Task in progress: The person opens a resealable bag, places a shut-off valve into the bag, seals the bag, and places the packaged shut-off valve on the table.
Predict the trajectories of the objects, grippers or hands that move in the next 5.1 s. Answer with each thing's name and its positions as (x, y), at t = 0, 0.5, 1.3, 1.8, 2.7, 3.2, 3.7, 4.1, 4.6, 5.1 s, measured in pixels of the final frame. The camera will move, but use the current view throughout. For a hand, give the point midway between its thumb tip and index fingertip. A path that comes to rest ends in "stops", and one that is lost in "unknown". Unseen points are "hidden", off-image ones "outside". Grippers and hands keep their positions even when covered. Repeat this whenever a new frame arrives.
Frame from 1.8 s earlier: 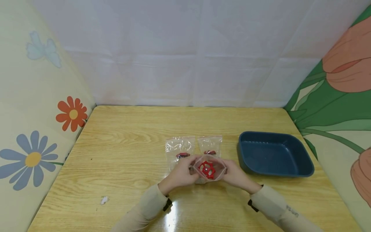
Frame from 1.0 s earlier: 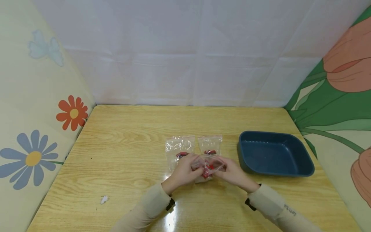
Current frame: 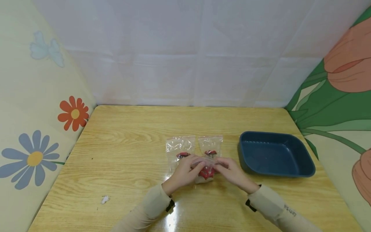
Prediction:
left hand: (208, 164) (207, 160) (200, 159) (197, 160) (193, 161) (193, 162) (196, 162) (196, 163) (197, 165) (197, 167)
right hand: (213, 167) (214, 162) (217, 163) (221, 163) (226, 166) (226, 166) (226, 167) stops

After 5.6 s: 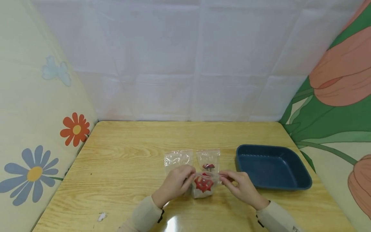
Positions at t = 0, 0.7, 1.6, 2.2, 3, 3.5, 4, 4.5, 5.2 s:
left hand: (197, 177) (200, 177) (201, 177) (201, 177) (201, 177) (201, 178) (205, 178) stops
right hand: (221, 180) (220, 180) (218, 179) (216, 179) (216, 179) (216, 179) (212, 180) stops

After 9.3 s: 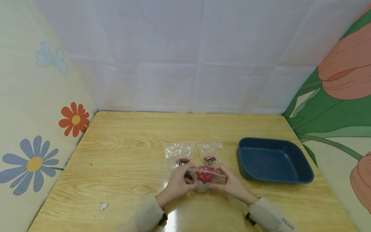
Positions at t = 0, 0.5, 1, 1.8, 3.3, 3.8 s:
clear resealable bag with red-handled white valve: (205, 178) (205, 179) (199, 174) (166, 160) (148, 165) (148, 164)
left hand: (200, 179) (201, 176) (196, 171) (163, 155) (146, 162) (144, 158)
right hand: (212, 180) (210, 177) (204, 171) (171, 156) (154, 163) (158, 153)

